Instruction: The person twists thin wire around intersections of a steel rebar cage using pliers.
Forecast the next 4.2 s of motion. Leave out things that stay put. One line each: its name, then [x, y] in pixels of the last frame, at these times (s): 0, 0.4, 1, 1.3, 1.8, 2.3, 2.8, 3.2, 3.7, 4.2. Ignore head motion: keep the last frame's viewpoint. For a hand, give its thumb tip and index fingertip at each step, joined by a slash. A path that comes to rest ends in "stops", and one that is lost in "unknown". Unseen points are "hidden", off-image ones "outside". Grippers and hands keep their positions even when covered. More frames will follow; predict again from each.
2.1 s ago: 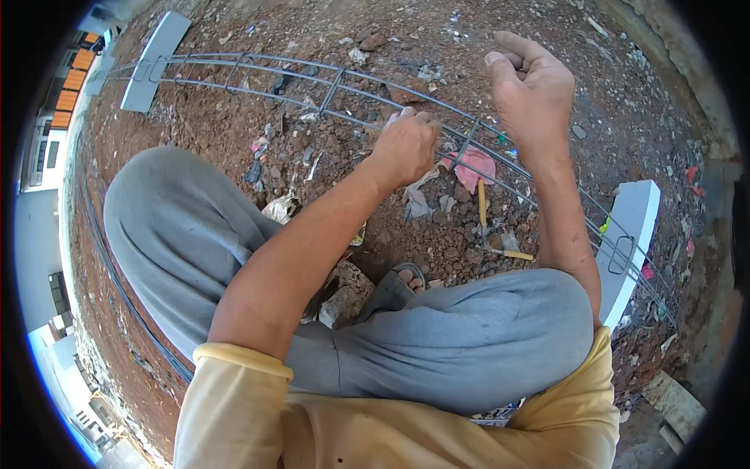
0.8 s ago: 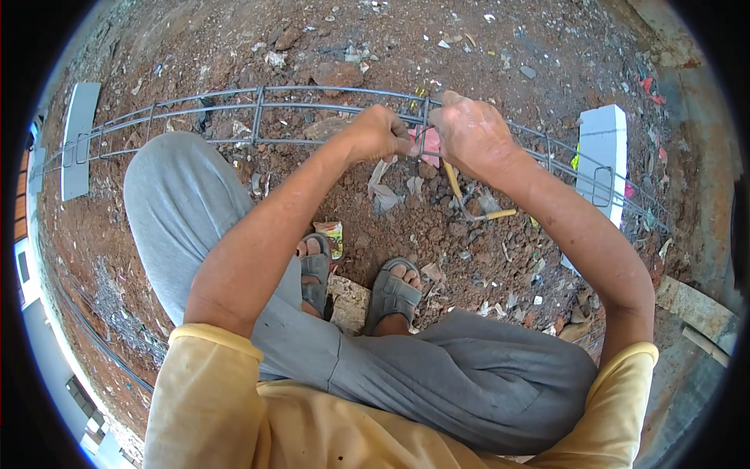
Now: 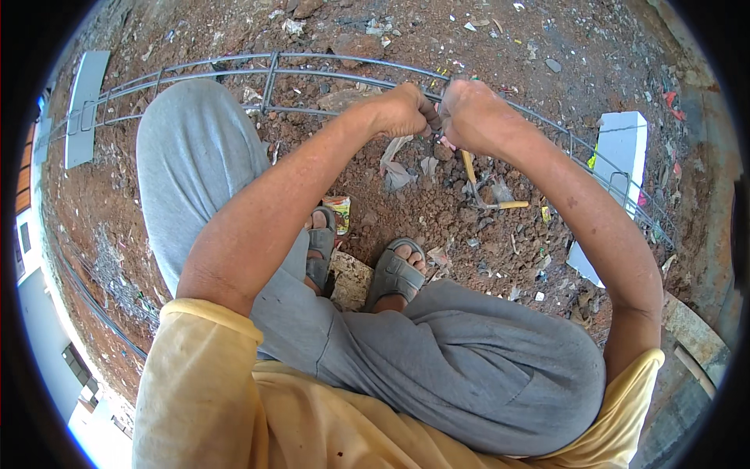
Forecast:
thin tie wire: hidden [449, 146] [468, 157] [466, 154] [468, 147] [471, 157] [475, 169] [461, 158] [465, 160] [462, 172]
left hand: [426, 131]/[430, 124] [425, 134]/[436, 130] [447, 127]/[433, 127] [453, 122]/[440, 129] [448, 131]/[431, 134] [445, 130]/[433, 132] [446, 126]/[437, 129] [441, 122]/[431, 126] [448, 127]/[430, 131] [444, 130]/[430, 130]
right hand: [454, 123]/[457, 112] [449, 150]/[444, 148] [445, 150]/[441, 156] [437, 134]/[439, 136] [443, 118]/[456, 120] [461, 126]/[457, 128] [444, 168]/[445, 165] [420, 159]/[421, 145] [430, 139]/[419, 151] [496, 210]/[498, 186]

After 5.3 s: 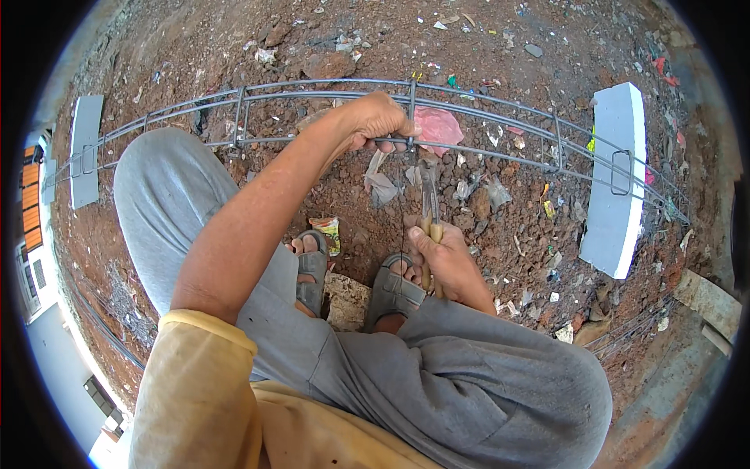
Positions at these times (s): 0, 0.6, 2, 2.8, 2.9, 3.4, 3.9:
pliers with yellow handles: [431, 225] [412, 218] [404, 217] [409, 206] [411, 204] [425, 201] [435, 199]
thin tie wire: [403, 188] [397, 169] [426, 152] [420, 145] [419, 145] [417, 142] hidden
left hand: [420, 129]/[410, 134] [424, 130]/[413, 136] [423, 129]/[409, 137] [424, 115]/[404, 135] stops
right hand: [410, 231]/[404, 227] [404, 211]/[399, 224] [419, 194]/[399, 227] [394, 204]/[410, 199] [397, 199]/[412, 196] [413, 206]/[427, 207] [431, 221]/[455, 200]

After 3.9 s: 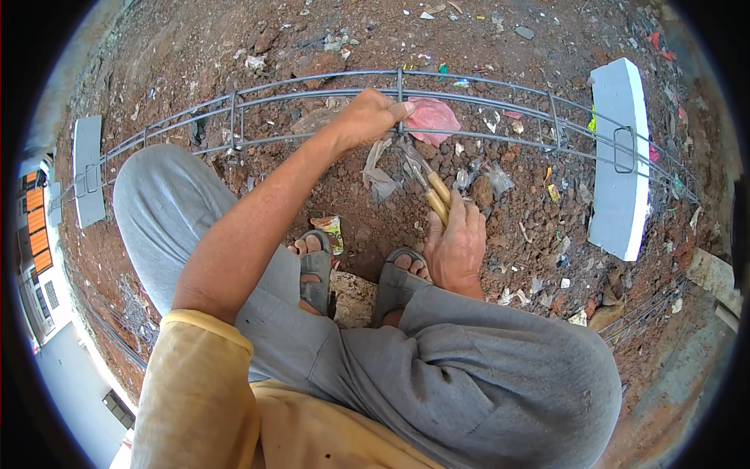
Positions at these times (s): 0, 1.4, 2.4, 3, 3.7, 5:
pliers with yellow handles: [432, 190] [423, 204] [505, 222] [559, 220] stops
thin tie wire: hidden [402, 134] hidden [543, 220] [554, 138] hidden
left hand: [412, 106]/[393, 130] [417, 106]/[403, 129] [479, 195]/[474, 211] [546, 202]/[527, 201] [540, 138]/[528, 143] [547, 149]/[537, 138]
right hand: [432, 213]/[454, 190] [399, 237]/[401, 225] [477, 236]/[495, 206] [565, 206]/[559, 201] [587, 149]/[585, 139] [556, 152]/[563, 145]

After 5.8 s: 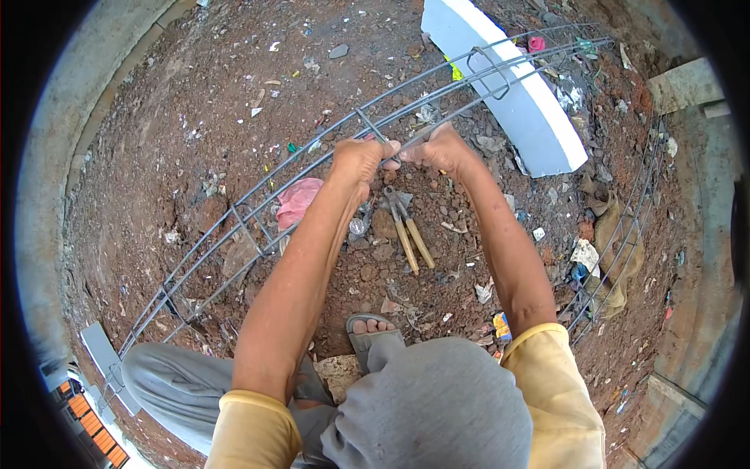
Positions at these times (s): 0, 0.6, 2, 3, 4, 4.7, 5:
pliers with yellow handles: [407, 230] [407, 230] [407, 230] hidden [398, 229] [422, 219] [412, 218]
left hand: [399, 143]/[394, 147] [399, 143]/[394, 150] [401, 134]/[398, 141] [399, 137]/[392, 142] [398, 139]/[392, 147] [396, 169]/[395, 152] [392, 170]/[392, 153]
right hand: [404, 154]/[410, 152] [395, 135]/[414, 130] [411, 178]/[407, 171] [398, 161]/[395, 161] [405, 242]/[416, 228] [422, 247]/[418, 233] [414, 241]/[413, 218]

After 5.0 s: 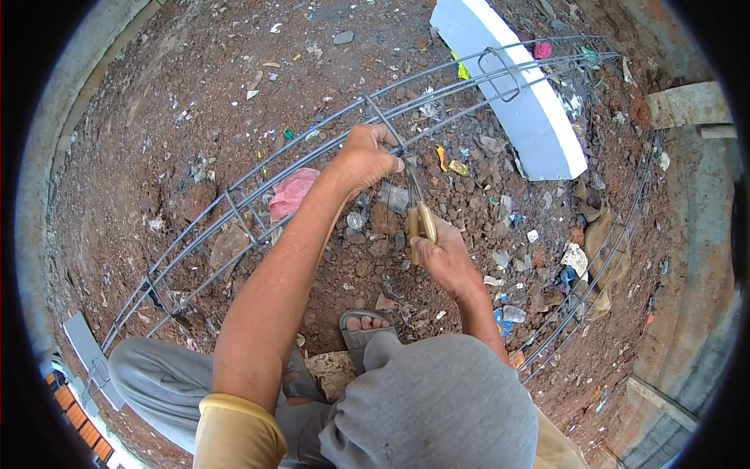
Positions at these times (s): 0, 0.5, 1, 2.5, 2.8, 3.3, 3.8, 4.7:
pliers with yellow handles: [421, 217] [428, 211] [423, 206] [416, 218] [419, 216] [425, 207] [426, 207] [444, 199]
left hand: [396, 164]/[397, 147] [404, 158]/[398, 148] [406, 127]/[396, 140] stops
right hand: [416, 239]/[414, 215] [422, 219]/[434, 209] [416, 207]/[428, 208] [422, 202]/[409, 236] [398, 243]/[409, 236] [420, 220]/[437, 212] [424, 211]/[431, 207] [447, 209]/[459, 185]

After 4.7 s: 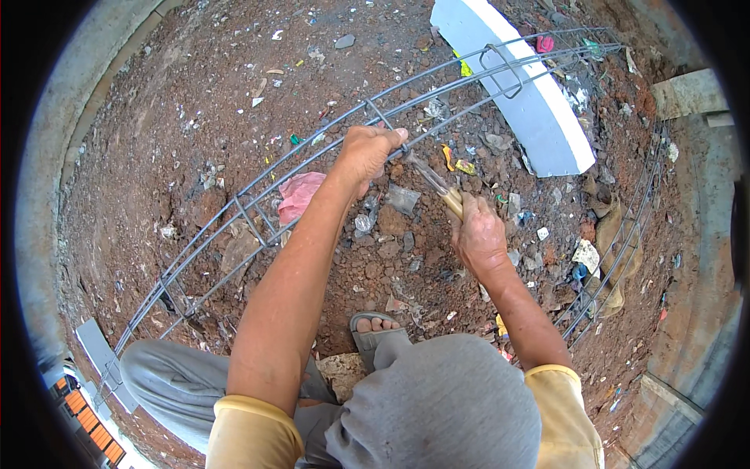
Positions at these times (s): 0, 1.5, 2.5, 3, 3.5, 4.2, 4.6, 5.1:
pliers with yellow handles: [451, 199] [450, 199] [440, 203] [456, 205] [491, 192] [454, 100] [365, 74] [372, 201]
left hand: [406, 128]/[400, 139] [406, 129]/[399, 139] [422, 151]/[388, 132] outside/[341, 29] [419, 53]/[410, 74] outside/[411, 20] [269, 23]/[300, 32] [344, 71]/[356, 108]
right hand: [454, 209]/[465, 185] [458, 202]/[470, 189] [433, 207]/[445, 200] [456, 191]/[449, 202] [471, 219]/[481, 199] [518, 155]/[506, 154] [445, 173]/[424, 163] [482, 169]/[483, 153]

